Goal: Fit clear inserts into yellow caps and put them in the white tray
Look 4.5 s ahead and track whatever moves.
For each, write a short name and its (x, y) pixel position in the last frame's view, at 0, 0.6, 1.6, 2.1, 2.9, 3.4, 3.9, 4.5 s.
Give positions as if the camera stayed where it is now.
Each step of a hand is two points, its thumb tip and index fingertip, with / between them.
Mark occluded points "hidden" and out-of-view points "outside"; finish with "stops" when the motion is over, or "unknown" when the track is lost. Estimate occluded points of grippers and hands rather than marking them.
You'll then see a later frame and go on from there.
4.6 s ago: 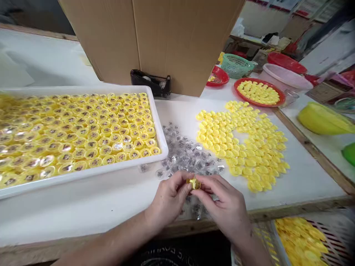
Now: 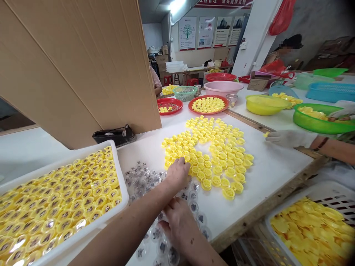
yellow plastic cap: hidden (183, 174) (146, 225) (143, 225) (143, 226) (143, 230) (144, 228) (140, 227)
clear printed insert: hidden hidden (157, 222) (145, 224) (145, 225) (146, 228) (147, 227) hidden
left hand: (189, 176)/(188, 171) (183, 179)/(184, 171) (149, 236)/(150, 223) (150, 233)/(150, 223) (145, 235)/(151, 221) (141, 240)/(153, 224) (143, 237)/(149, 219) (140, 235)/(145, 221)
right hand: (162, 224)/(158, 209) (172, 232)/(165, 219) (160, 221)/(163, 224) (149, 231)/(141, 215) (149, 231)/(141, 220) (147, 232)/(142, 222) (149, 232)/(144, 220) (144, 236)/(145, 221)

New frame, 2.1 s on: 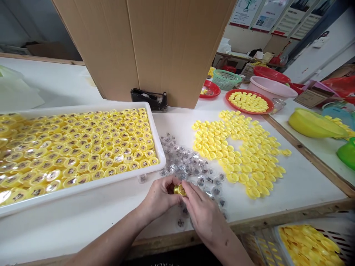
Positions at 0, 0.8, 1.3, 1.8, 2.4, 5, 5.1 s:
left hand: (185, 199)/(183, 190) (184, 199)/(190, 190) (178, 201)/(190, 193) (181, 200)/(187, 187) (187, 198)/(186, 188) outside outside
right hand: (188, 197)/(181, 181) (190, 197)/(183, 186) (188, 198)/(182, 188) (191, 198)/(185, 187) (186, 200)/(188, 188) (191, 190)/(190, 188) (174, 187)/(170, 189)

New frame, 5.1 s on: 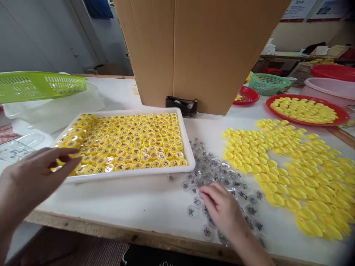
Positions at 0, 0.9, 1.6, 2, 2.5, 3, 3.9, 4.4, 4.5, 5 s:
yellow plastic cap: hidden hidden hidden hidden (241, 161) (233, 207) (221, 203) (221, 203) stops
clear printed insert: hidden hidden (256, 210) (262, 211) (259, 211) (246, 215) (223, 203) (224, 205) stops
left hand: (76, 158)/(73, 152) (191, 201)/(195, 202) (242, 169)/(241, 159) (236, 167)/(240, 161) (243, 166)/(246, 160) (239, 219)/(235, 208) (222, 213)/(228, 202) (220, 210)/(221, 199) (220, 207)/(221, 199) (219, 206)/(225, 203)
right hand: (203, 193)/(199, 193) (204, 203)/(202, 205) (267, 209)/(260, 199) (272, 210)/(271, 201) (275, 210)/(270, 204) (246, 210)/(243, 203) (235, 211)/(220, 197) (226, 211)/(220, 198) (227, 211)/(219, 197) (227, 211)/(217, 198)

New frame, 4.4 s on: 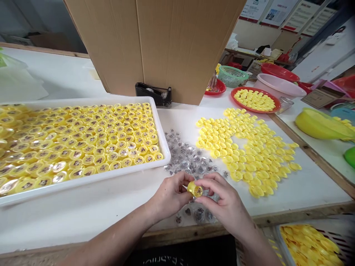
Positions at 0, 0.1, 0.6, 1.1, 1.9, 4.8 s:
left hand: (195, 196)/(195, 186) (195, 194)/(195, 185) (194, 193)/(199, 188) (192, 190)/(197, 186) (190, 191)/(196, 186) unknown
right hand: (200, 196)/(195, 186) (201, 195)/(193, 185) (200, 196)/(192, 186) (199, 195)/(196, 184) (199, 192)/(192, 185) (208, 179)/(203, 179)

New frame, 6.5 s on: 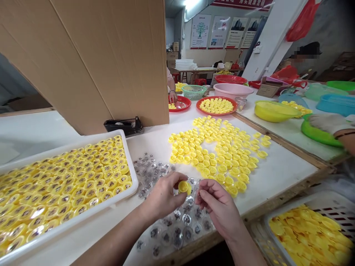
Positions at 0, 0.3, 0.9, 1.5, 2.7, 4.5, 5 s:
yellow plastic cap: (184, 187) (167, 207) (155, 207) (157, 211) (153, 211) outside hidden
clear printed insert: (196, 194) (173, 202) (156, 206) (159, 210) hidden hidden hidden
left hand: (183, 192)/(187, 183) (167, 215)/(170, 199) (161, 215)/(159, 207) (161, 220)/(164, 209) (158, 216)/(159, 205) outside (6, 171)/outside
right hand: (202, 190)/(201, 186) (175, 202)/(172, 197) (157, 210)/(156, 205) (160, 216)/(158, 210) (160, 212)/(150, 211) unknown

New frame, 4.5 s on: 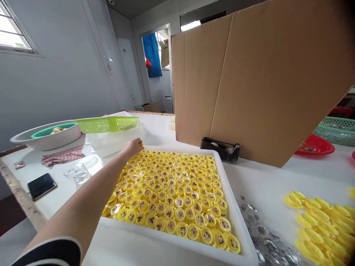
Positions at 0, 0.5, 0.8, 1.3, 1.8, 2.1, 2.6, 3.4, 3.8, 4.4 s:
yellow plastic cap: hidden hidden hidden hidden hidden (319, 253) outside outside outside outside

